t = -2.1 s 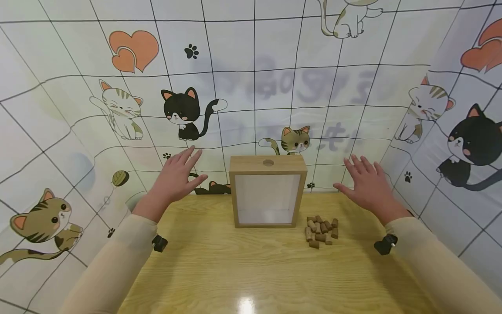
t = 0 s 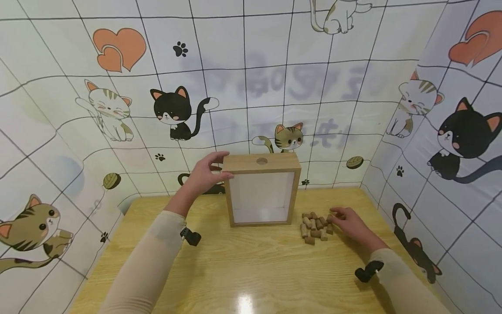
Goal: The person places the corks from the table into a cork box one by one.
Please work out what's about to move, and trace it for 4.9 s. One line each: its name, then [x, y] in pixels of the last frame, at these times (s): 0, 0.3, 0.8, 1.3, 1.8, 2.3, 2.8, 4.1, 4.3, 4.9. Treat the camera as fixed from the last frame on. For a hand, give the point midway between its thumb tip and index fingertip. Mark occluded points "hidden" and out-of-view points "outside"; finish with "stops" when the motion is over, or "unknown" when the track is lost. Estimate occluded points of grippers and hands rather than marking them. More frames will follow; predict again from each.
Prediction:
brown cork: [330, 218] [330, 218] [330, 218] [331, 216] [330, 210] [329, 194] [329, 173] [287, 149] [279, 151] [263, 158]
right hand: [332, 215] [331, 217] [331, 218] [333, 213] [331, 208] [331, 193] [329, 174] [289, 150] [280, 151] [264, 157]

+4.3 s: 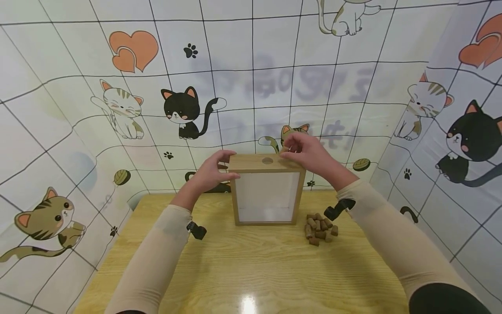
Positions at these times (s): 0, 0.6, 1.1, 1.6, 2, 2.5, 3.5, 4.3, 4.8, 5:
brown cork: [285, 150] [269, 157] [268, 158] [277, 207] stops
right hand: [286, 151] [270, 157] [269, 159] [275, 155] [304, 161] [326, 191] [338, 225] [336, 228] stops

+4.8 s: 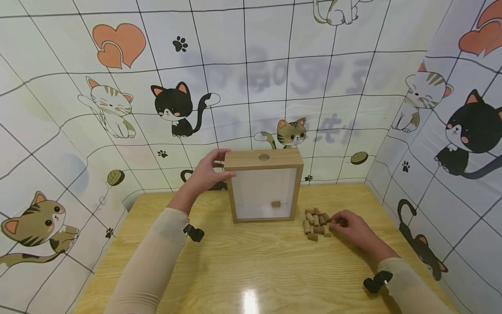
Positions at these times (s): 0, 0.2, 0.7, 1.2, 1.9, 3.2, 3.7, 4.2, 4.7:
brown cork: [333, 224] [332, 224] [335, 216] [333, 206] [329, 190] [316, 154] [292, 145] [271, 151] [264, 154]
right hand: [333, 223] [333, 224] [337, 216] [333, 204] [332, 191] [323, 154] [300, 146] [276, 150] [269, 154]

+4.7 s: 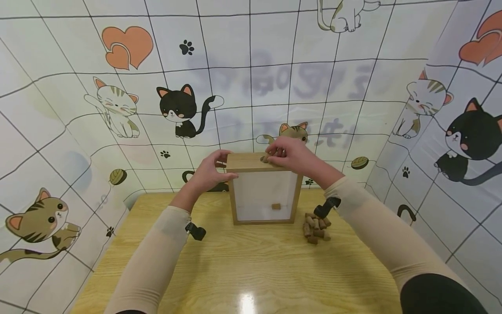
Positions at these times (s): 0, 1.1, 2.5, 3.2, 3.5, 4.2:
brown cork: [266, 157] [284, 209] stops
right hand: [271, 156] [282, 154] [314, 224] [312, 240] stops

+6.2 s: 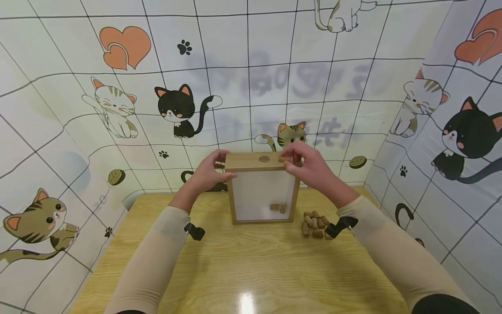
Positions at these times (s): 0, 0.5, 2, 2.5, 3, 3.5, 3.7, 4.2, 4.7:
brown cork: [285, 159] [274, 153] [264, 158] [247, 207] stops
right hand: [287, 161] [275, 155] [267, 157] [282, 154] [309, 170] [323, 202] [328, 212] [331, 229] [328, 232]

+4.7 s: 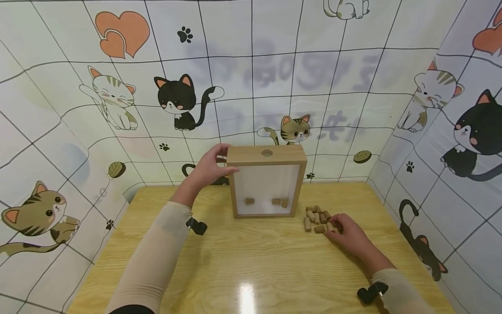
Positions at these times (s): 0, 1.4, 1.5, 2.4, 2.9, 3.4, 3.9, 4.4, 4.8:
pale beige cork: [330, 228] [332, 197] [330, 191] [302, 149] [290, 145] [279, 145] [271, 146] [268, 151] [269, 202]
right hand: [330, 227] [332, 197] [331, 192] [303, 150] [293, 147] [285, 144] [274, 144] [271, 148] [270, 150]

